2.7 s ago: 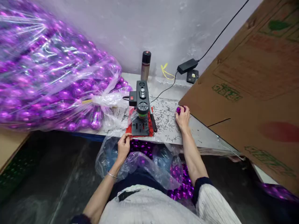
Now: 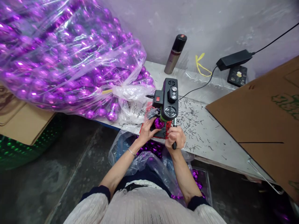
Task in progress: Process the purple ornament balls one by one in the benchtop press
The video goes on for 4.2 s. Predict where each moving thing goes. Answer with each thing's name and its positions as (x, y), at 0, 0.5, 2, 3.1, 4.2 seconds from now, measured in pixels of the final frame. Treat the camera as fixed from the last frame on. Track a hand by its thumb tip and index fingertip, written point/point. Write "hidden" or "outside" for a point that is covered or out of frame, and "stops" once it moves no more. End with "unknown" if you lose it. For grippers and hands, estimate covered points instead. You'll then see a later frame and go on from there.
left hand: (161, 130)/(158, 118) (161, 129)/(157, 118) (138, 94)/(137, 94) (158, 127)/(153, 116) (161, 128)/(157, 117)
right hand: (170, 136)/(167, 137) (168, 137)/(165, 137) (172, 132)/(167, 138) (174, 131)/(168, 136) (169, 134)/(165, 136)

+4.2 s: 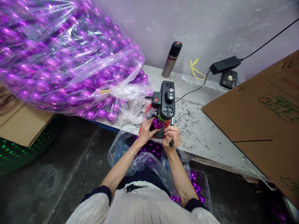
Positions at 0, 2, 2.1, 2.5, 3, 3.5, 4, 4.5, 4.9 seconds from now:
black press lever handle: (171, 141) (174, 140) (174, 139) (175, 139) (181, 135) (179, 137) (179, 138) (177, 140) (172, 141)
purple ornament ball: hidden hidden hidden (138, 119) (146, 120) (152, 121) (156, 121) (157, 123) (157, 123)
right hand: (168, 133)/(164, 135) (171, 130)/(165, 135) (171, 129)/(165, 135) (172, 129)/(165, 134) (176, 123)/(169, 130) (174, 125)/(168, 130) (174, 126)/(168, 131) (172, 129)/(166, 133) (169, 133)/(164, 135)

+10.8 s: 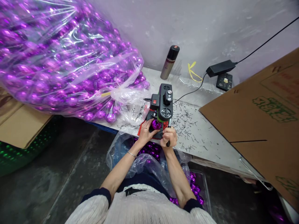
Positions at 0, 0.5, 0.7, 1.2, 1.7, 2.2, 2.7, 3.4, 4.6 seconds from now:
black press lever handle: (168, 141) (178, 139) (171, 141) (168, 141) (180, 138) (175, 139) (174, 139) (174, 140) (177, 139)
purple ornament ball: hidden hidden hidden hidden hidden hidden hidden (139, 117) (156, 125)
left hand: (158, 129)/(155, 119) (159, 130)/(155, 119) (159, 130)/(155, 119) (159, 129)/(155, 120) (158, 132)/(153, 120) (148, 143)/(149, 137) (129, 102)/(128, 101) (136, 116)/(139, 114) (158, 131)/(156, 120)
right hand: (167, 135)/(162, 137) (174, 130)/(167, 135) (168, 134)/(163, 137) (166, 135)/(162, 138) (175, 126)/(169, 133) (172, 129)/(167, 136) stops

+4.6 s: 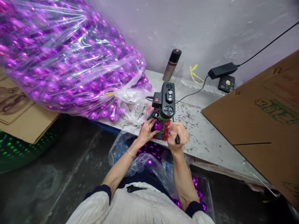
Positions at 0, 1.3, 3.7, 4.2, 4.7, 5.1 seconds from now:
purple ornament ball: hidden hidden (138, 106) (139, 114) (129, 113) (143, 130)
right hand: (173, 128)/(168, 133) (169, 133)/(166, 137) stops

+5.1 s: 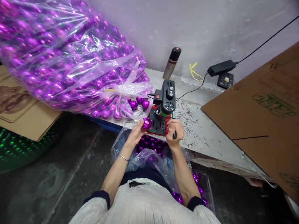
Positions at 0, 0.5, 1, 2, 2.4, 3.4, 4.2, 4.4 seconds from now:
black press lever handle: (175, 134) (174, 134) (174, 134) (177, 134) (174, 135) (182, 131) (181, 132) (184, 127)
purple ornament ball: (146, 124) (152, 121) (159, 119) (160, 119) (159, 119) (155, 128) hidden hidden
purple ornament ball: (134, 105) (134, 105) (134, 105) (134, 105) (134, 105) (134, 105) (141, 110) (150, 122)
left hand: (143, 118)/(147, 120) (155, 123)/(150, 114) (159, 126)/(155, 116) (162, 127)/(157, 116) (162, 128)/(157, 117) (158, 139)/(156, 125) (144, 116)/(138, 106) (154, 127)/(149, 116)
right hand: (172, 125)/(167, 130) (171, 125)/(166, 129) (170, 125)/(166, 130) (172, 124)/(168, 128) (170, 128)/(165, 130) (177, 121)/(171, 128) (177, 120)/(171, 127) (179, 115)/(173, 124)

